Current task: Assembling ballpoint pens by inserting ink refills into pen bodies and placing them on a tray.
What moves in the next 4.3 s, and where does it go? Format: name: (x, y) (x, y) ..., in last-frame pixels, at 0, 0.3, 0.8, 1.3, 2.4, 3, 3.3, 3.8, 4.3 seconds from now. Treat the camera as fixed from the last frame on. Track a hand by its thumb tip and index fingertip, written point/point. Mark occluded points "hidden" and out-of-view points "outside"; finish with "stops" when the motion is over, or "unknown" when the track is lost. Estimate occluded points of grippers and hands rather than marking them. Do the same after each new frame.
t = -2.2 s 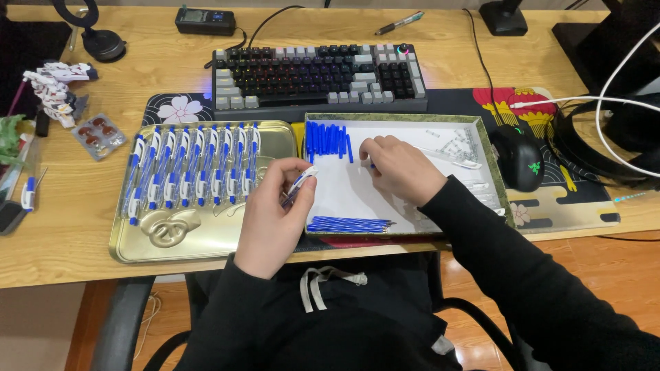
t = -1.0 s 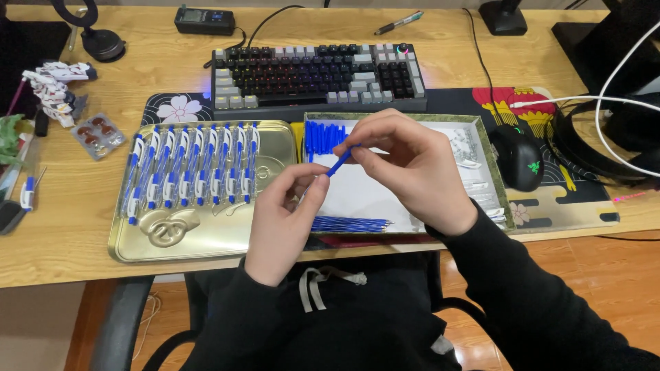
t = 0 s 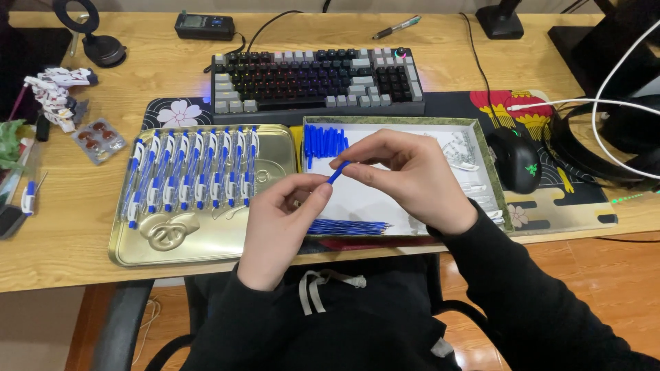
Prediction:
clear pen body with white clip: (306, 199) (309, 200) (313, 203) (315, 203) (339, 214) (374, 217) (321, 186) (230, 160) (279, 176)
short blue pen plunger: (338, 171) (336, 181) (338, 187) (340, 187) (358, 210) (345, 183) (339, 171) (216, 149) hidden
left hand: (328, 188)/(333, 183) (332, 190)/(337, 182) (339, 193)/(339, 181) (340, 195)/(343, 184) (342, 220)/(355, 206) (371, 226)/(378, 213) (324, 191)/(333, 187) (244, 157)/(240, 159) (271, 192)/(271, 184)
right hand: (345, 170)/(339, 159) (344, 182)/(335, 174) (350, 190)/(338, 187) (351, 190)/(337, 186) (338, 231)/(338, 142) (352, 216)/(343, 147) (382, 194)/(368, 128) (370, 192)/(364, 140) (369, 189)/(355, 152)

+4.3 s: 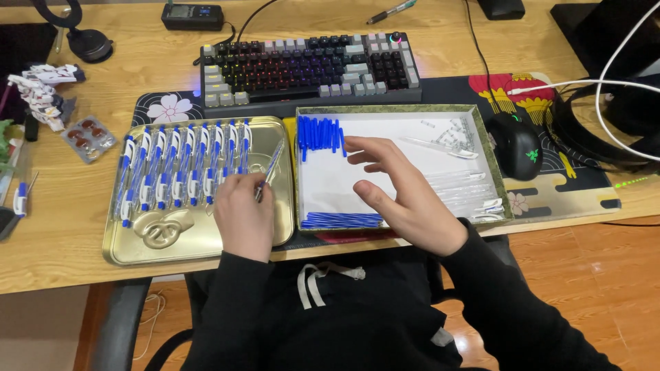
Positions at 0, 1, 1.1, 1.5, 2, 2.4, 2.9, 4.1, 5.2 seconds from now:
clear pen body with white clip: (271, 170) (254, 155) (254, 154) (253, 151) (253, 146) (253, 147) (252, 163) stops
clear pen body with white clip: hidden hidden hidden hidden hidden hidden (425, 175) (353, 168) (341, 185)
left hand: (264, 186)/(264, 178) (257, 174)/(252, 164) (260, 174)/(254, 164) (261, 171)/(254, 163) (260, 167)/(252, 159) (267, 171)/(259, 161) (311, 184)/(317, 175) (358, 176)/(361, 153) (344, 195)/(346, 180)
right hand: (359, 182)/(344, 143) (361, 179)/(347, 152) (361, 178)/(347, 154) (357, 194)/(350, 178) (368, 204)/(369, 193) (371, 212)/(369, 209) (411, 174)/(411, 171) (373, 160)/(362, 148) (451, 133)/(446, 131)

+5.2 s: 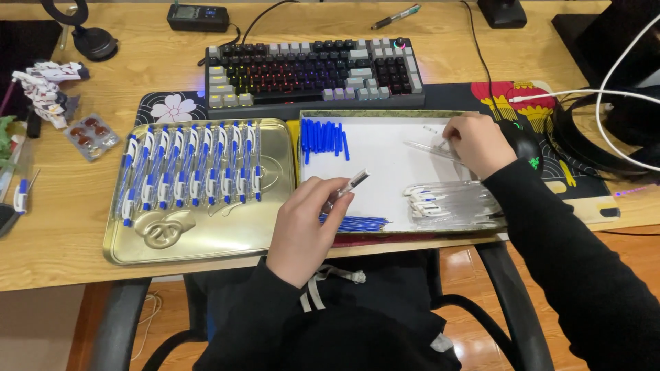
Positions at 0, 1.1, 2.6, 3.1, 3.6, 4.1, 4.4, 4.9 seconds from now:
clear pen body with white clip: (345, 189) (344, 194) (318, 186) (317, 197) (311, 194) (293, 181) (321, 200) (317, 202)
small metal spring: (445, 140) (357, 173) hidden hidden hidden hidden hidden hidden
thin blue ink refill: hidden hidden (348, 220) (353, 190) (353, 187) (344, 172) (390, 121) (379, 141)
left hand: (349, 199)/(351, 184) (354, 196)/(359, 172) (326, 190)/(330, 168) (332, 196)/(333, 186) (327, 193)/(328, 187) (315, 173)/(306, 160) (338, 193)/(344, 182) (339, 188)/(342, 185)
right hand: (454, 140)/(448, 137) (359, 160)/(358, 127) (352, 220)/(355, 220) (371, 193)/(368, 191) (377, 183)/(369, 183) (372, 182)/(365, 179) (360, 156)/(360, 143) (353, 165)/(348, 161)

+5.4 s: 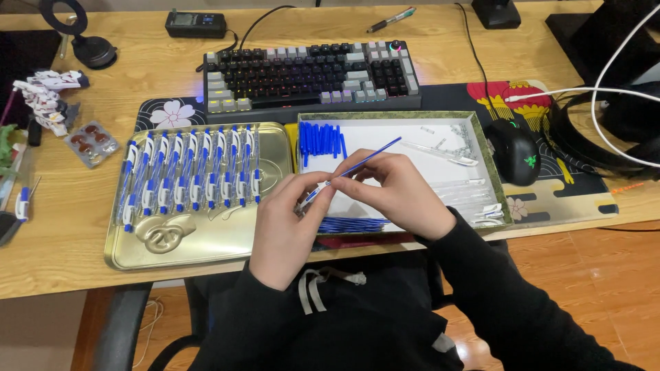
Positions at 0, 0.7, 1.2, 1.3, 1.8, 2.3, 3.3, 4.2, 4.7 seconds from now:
clear pen body with white clip: (311, 197) (295, 191) (296, 193) (298, 193) (309, 197) (315, 199) stops
thin blue ink refill: (361, 163) (293, 193) (293, 196) (295, 196) hidden hidden hidden hidden hidden
short blue pen plunger: (343, 146) (337, 144) (360, 141) (362, 143) (367, 149) (353, 165) (351, 172) (339, 183) (337, 186)
left hand: (329, 187)/(333, 177) (315, 182)/(316, 175) (314, 185)/(316, 177) (315, 185)/(317, 178) (329, 187)/(330, 179) (335, 190)/(338, 182) stops
right hand: (333, 184)/(329, 179) (328, 178)/(334, 150) (364, 153)/(367, 154) (374, 153)/(370, 146) (361, 157)/(355, 136) (350, 171)/(348, 151) (357, 167)/(345, 161) (344, 185)/(346, 177) (342, 190)/(338, 188)

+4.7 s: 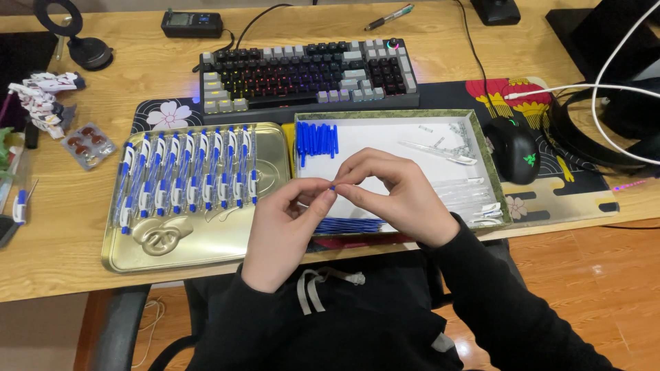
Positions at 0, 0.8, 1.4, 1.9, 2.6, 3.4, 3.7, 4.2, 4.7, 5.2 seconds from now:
clear pen body with white clip: (308, 203) (311, 203) (263, 215) (174, 215) (234, 192) (278, 145) (277, 148) (267, 139) (279, 141) (259, 152)
short blue pen plunger: (332, 188) (336, 188) (205, 179) (119, 174) hidden hidden hidden (265, 126) (262, 126) (258, 126)
left hand: (333, 192)/(333, 185) (336, 191)/(337, 183) (234, 160)/(255, 205) (95, 165)/(139, 202) (227, 162)/(236, 144) (271, 148)/(270, 136) (272, 150)/(273, 135) (263, 141)/(262, 140) (279, 132)/(281, 132) (369, 174)/(351, 154)
right hand: (338, 191)/(333, 189) (342, 186)/(335, 188) (512, 110)/(503, 115) (500, 136)/(496, 128) (492, 146)/(506, 120) (497, 146)/(508, 120) (497, 147)/(508, 121) (497, 147)/(509, 120) (499, 146)/(510, 123) (450, 128)/(448, 110)

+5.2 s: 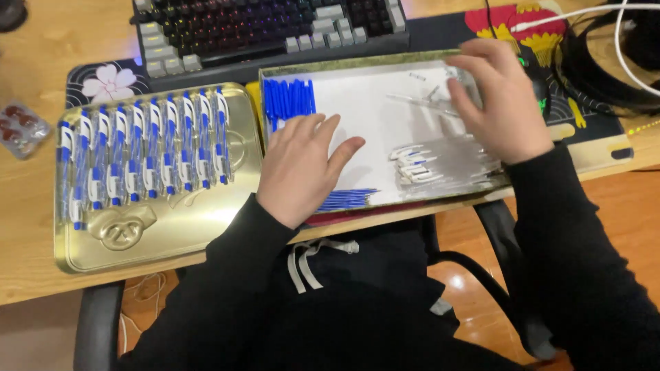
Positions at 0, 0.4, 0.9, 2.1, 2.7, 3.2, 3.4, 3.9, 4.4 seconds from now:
clear pen body with white clip: (428, 104) (422, 95) (430, 105) (432, 90) (350, 119) (346, 115) (340, 113) (307, 105) (269, 97)
left hand: (358, 144)/(337, 118) (323, 148)/(312, 124) (325, 165)/(324, 143) (330, 174)/(337, 155) (320, 171)/(329, 158) (315, 170)/(323, 152) (312, 167)/(320, 151) (298, 159)/(304, 145) (270, 154)/(274, 138)
right hand: (452, 83)/(451, 61) (415, 102)/(411, 87) (418, 94)/(416, 83) (416, 80)/(421, 83) (363, 130)/(351, 126) (335, 197)/(334, 191) (335, 192)/(335, 190) (312, 200)/(322, 193) (301, 199)/(300, 196)

